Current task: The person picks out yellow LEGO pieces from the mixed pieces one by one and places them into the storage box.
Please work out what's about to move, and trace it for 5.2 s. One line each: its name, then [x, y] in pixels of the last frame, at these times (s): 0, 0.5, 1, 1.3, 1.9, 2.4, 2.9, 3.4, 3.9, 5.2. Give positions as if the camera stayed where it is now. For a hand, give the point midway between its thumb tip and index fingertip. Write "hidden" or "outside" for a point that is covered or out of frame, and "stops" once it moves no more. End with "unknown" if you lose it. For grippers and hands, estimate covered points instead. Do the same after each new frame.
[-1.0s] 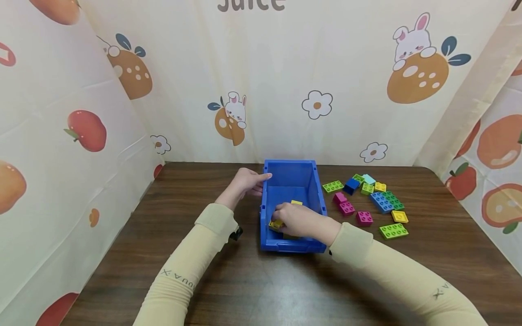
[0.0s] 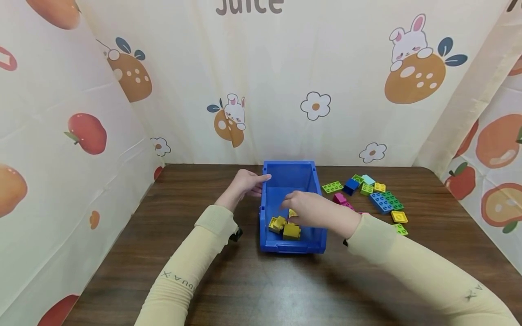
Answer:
right hand: [283, 220] [296, 207] [312, 194] [327, 191] [353, 186] [374, 188] [395, 195] [402, 206] [403, 216] [403, 220]

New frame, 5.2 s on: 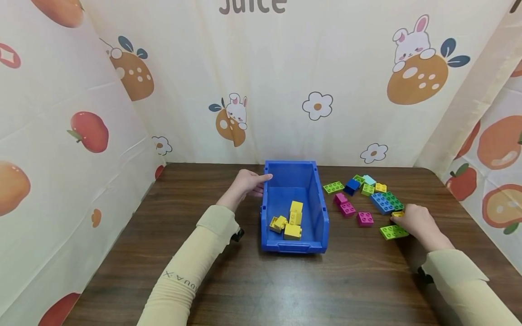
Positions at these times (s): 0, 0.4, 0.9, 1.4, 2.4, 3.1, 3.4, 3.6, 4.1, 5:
yellow square LEGO brick: [398, 216] [398, 215] [396, 210] [391, 200] [368, 182] [344, 176] [329, 176] [320, 177] [305, 186] [288, 205]
right hand: [404, 221] [404, 222] [400, 217] [393, 203] [368, 185] [342, 179] [326, 180] [316, 181] [300, 190] [282, 209]

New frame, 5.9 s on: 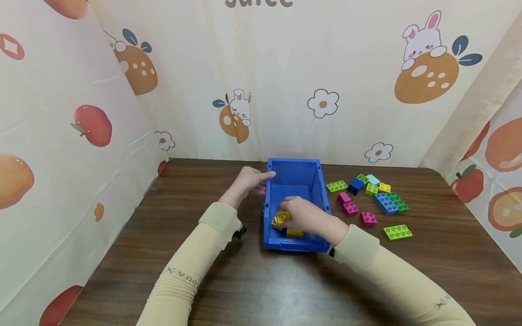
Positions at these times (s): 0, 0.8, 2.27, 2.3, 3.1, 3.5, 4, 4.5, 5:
right hand: [279, 220] [279, 221] [311, 191] [312, 190] [342, 170] [354, 165] [371, 165] [381, 172] [386, 180]

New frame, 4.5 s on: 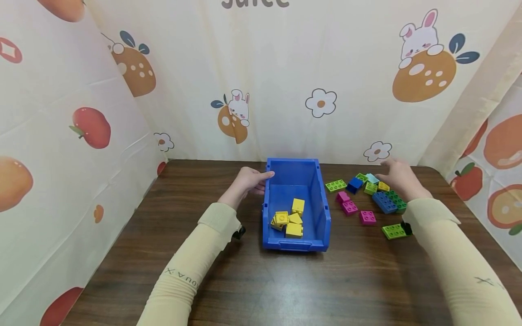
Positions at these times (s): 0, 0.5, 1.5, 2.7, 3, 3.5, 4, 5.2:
flat yellow LEGO piece: [383, 187] [382, 185] [380, 184] [380, 178] [380, 173] [376, 165] [364, 159] [334, 176]
right hand: [380, 171] [385, 179] [383, 185] [381, 182] [379, 179] [372, 168] [361, 160] [330, 178]

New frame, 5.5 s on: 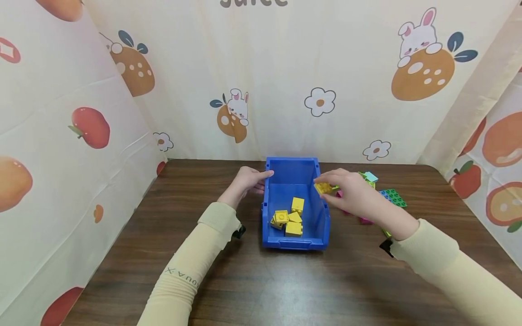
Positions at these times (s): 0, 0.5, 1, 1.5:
flat yellow LEGO piece: [324, 188] [310, 204] [300, 214] [294, 221]
right hand: [319, 191] [306, 208] [295, 219] [291, 228]

